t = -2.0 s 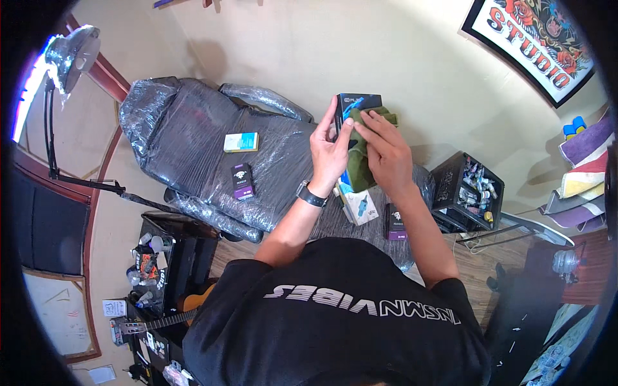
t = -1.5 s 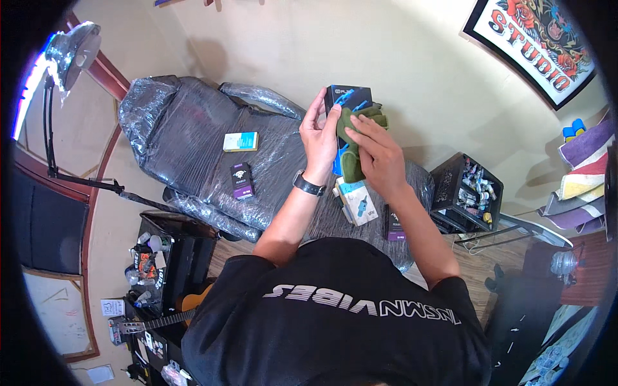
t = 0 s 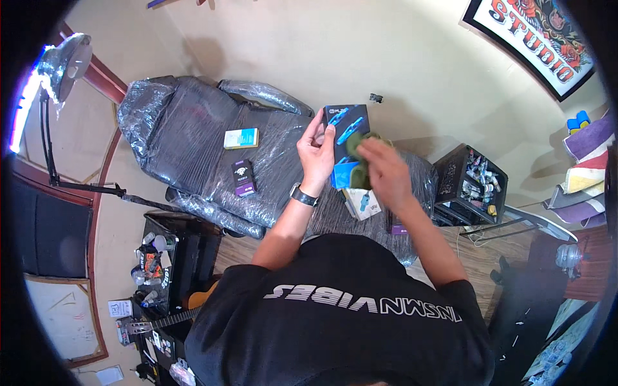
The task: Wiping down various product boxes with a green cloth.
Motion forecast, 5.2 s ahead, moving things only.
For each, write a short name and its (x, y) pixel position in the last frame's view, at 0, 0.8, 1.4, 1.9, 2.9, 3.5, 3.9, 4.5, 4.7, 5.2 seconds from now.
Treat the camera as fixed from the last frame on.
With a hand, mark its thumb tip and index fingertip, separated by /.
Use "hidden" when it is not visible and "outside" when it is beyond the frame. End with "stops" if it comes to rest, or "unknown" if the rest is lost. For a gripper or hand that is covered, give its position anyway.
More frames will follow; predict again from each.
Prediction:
green cloth: (361, 157) (380, 149) (373, 142) (374, 132) (380, 132) (389, 198) (413, 225) (407, 219) (407, 220) (399, 227)
black and blue box: (347, 145) (351, 142) (357, 148) (357, 147) (347, 137) (346, 148) (353, 185) (358, 191) (347, 188) (320, 196)
left hand: (331, 126)/(321, 110) (329, 123)/(320, 107) (362, 136)/(356, 115) (355, 130)/(347, 110) (314, 116)/(330, 110) (327, 140)/(322, 142) (341, 178)/(330, 174) (348, 189)/(337, 182) (337, 186)/(329, 177) (310, 195)/(304, 189)
right hand: (373, 158)/(363, 145) (385, 132)/(381, 120) (377, 131)/(374, 117) (383, 131)/(376, 113) (380, 125)/(376, 110) (405, 184)/(400, 177) (426, 215)/(424, 208) (423, 209)/(420, 202) (424, 212)/(421, 206) (418, 219)/(416, 213)

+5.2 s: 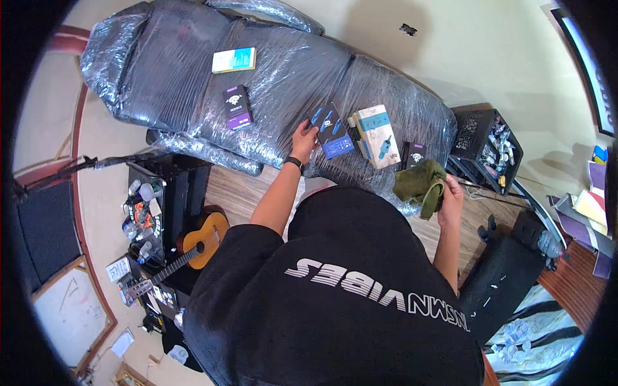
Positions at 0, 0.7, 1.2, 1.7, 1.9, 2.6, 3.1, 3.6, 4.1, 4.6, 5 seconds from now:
green cloth: (420, 184) (394, 227) (384, 243) (388, 132) (378, 122) (474, 137) (471, 135) (480, 136) (470, 178) (472, 193) (456, 191)
white and yellow Inkone box: (234, 60) (234, 60) (247, 52) (343, 112) (376, 114) (467, 167) (470, 188) (482, 178) (493, 173) (485, 178) (478, 175)
left hand: (317, 128)/(309, 120) (247, 73)/(247, 80) (260, 55)/(257, 58) (339, 142)/(330, 112) (363, 154)/(357, 114) (431, 183)/(441, 141) (436, 189)/(448, 148) (446, 189)/(445, 141) (464, 173)/(454, 130) (457, 169)/(446, 135) (458, 181)/(443, 140)
right hand: (441, 181)/(440, 173) (416, 226)/(412, 221) (405, 243)/(402, 239) (397, 153)/(405, 131) (382, 151)/(382, 125) (472, 142)/(479, 126) (466, 155)/(470, 141) (472, 160)/(472, 144) (459, 197)/(461, 178) (471, 203)/(474, 194) (481, 194)/(472, 159)

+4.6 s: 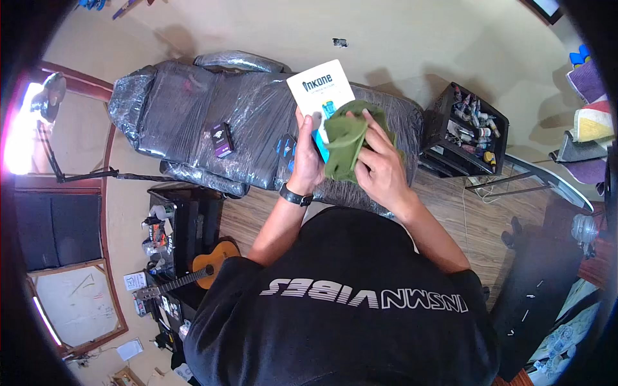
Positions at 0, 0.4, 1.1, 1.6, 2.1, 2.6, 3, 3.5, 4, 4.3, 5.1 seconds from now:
green cloth: (351, 138) (354, 150) (365, 122) (354, 132) (359, 116) (357, 108) (352, 114) (352, 112) (345, 114) (345, 108) (355, 126)
white and yellow Inkone box: (324, 108) (324, 110) (342, 124) (332, 120) (337, 126) (334, 124) (335, 131) (326, 129) (325, 126) (329, 124) (323, 114)
left hand: (322, 121)/(314, 100) (341, 136)/(322, 107) (347, 131)/(319, 102) (330, 120)/(307, 94) (338, 129)/(319, 94) (331, 123)/(310, 94) (327, 128)/(309, 102) (319, 126)/(296, 103) (320, 125)/(294, 98) (322, 121)/(298, 96) (321, 112)/(289, 87)
right hand: (360, 152)/(350, 138) (383, 143)/(371, 116) (362, 143)/(358, 112) (368, 157)/(354, 132) (367, 143)/(351, 118) (368, 136)/(351, 109) (364, 146)/(345, 120) (357, 140)/(340, 119) (358, 147)/(339, 130) (361, 136)/(343, 118) (370, 129)/(355, 109)

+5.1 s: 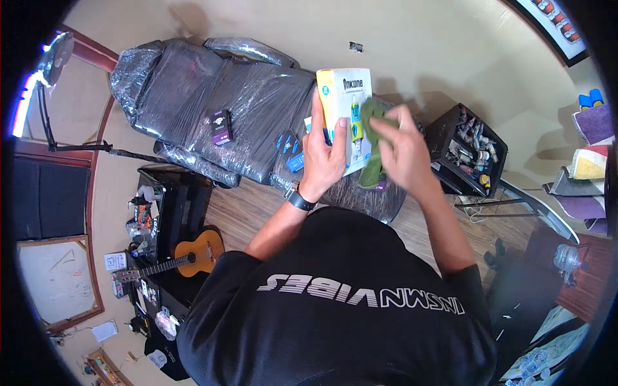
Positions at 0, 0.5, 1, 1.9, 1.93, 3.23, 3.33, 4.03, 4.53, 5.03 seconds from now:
green cloth: (373, 137) (371, 107) (384, 126) (372, 155) (376, 142) (354, 189) (348, 193) stops
white and yellow Inkone box: (347, 121) (346, 116) (337, 110) (334, 146) (335, 146) (325, 141) (325, 142) (330, 142) (337, 140) (311, 147)
stack of white, teal and yellow boxes: (308, 124) (308, 124) (308, 124) (308, 124) (308, 124) (308, 124) (308, 124) (298, 97) (291, 85) (322, 112)
left hand: (343, 118)/(314, 86) (340, 115)/(313, 83) (314, 104)/(315, 86) (320, 135)/(332, 121) (321, 134)/(333, 120) (318, 141)/(305, 139) (322, 141)/(309, 140) (314, 138)/(324, 136) (327, 138)/(325, 133) (299, 144)/(321, 139)
right hand: (386, 142)/(375, 120) (385, 127)/(371, 104) (389, 140)/(384, 119) (383, 146)/(364, 125) (388, 135)/(370, 113) (357, 182)/(357, 171) (356, 168)/(358, 161) (333, 137)/(328, 142) (352, 134)/(340, 138) (354, 149)/(362, 135)

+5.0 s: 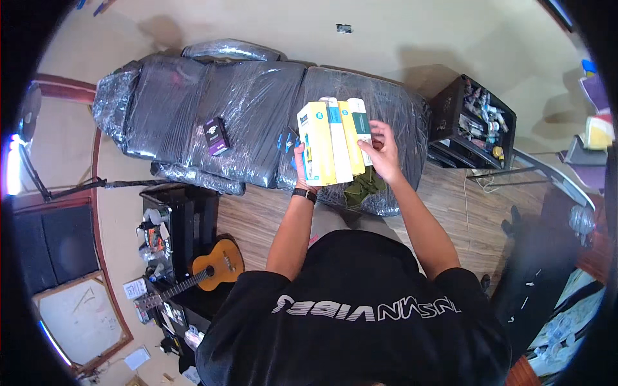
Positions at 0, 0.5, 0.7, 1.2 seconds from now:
white and yellow Inkone box: (315, 144) (387, 158) (416, 183) (440, 216)
stack of white, teal and yellow boxes: (349, 138) (433, 272) (459, 293) (496, 331)
left hand: (301, 143)/(324, 133) (373, 152)/(392, 158) (404, 174)/(414, 181) (434, 206)/(438, 198)
right hand: (362, 140)/(368, 123) (418, 183)/(423, 167) (437, 213)/(443, 200) (455, 249)/(463, 239)

